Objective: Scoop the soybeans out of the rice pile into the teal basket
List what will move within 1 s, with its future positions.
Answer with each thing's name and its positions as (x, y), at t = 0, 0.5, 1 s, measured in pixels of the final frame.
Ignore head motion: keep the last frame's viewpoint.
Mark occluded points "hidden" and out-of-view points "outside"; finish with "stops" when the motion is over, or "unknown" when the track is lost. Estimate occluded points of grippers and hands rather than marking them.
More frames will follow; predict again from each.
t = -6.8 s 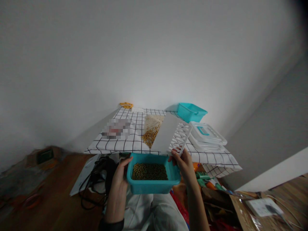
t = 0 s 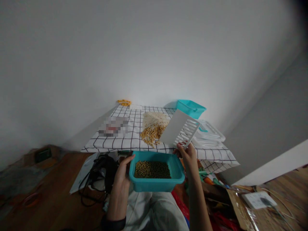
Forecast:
white slotted plastic scraper: (180, 130) (172, 130) (180, 130)

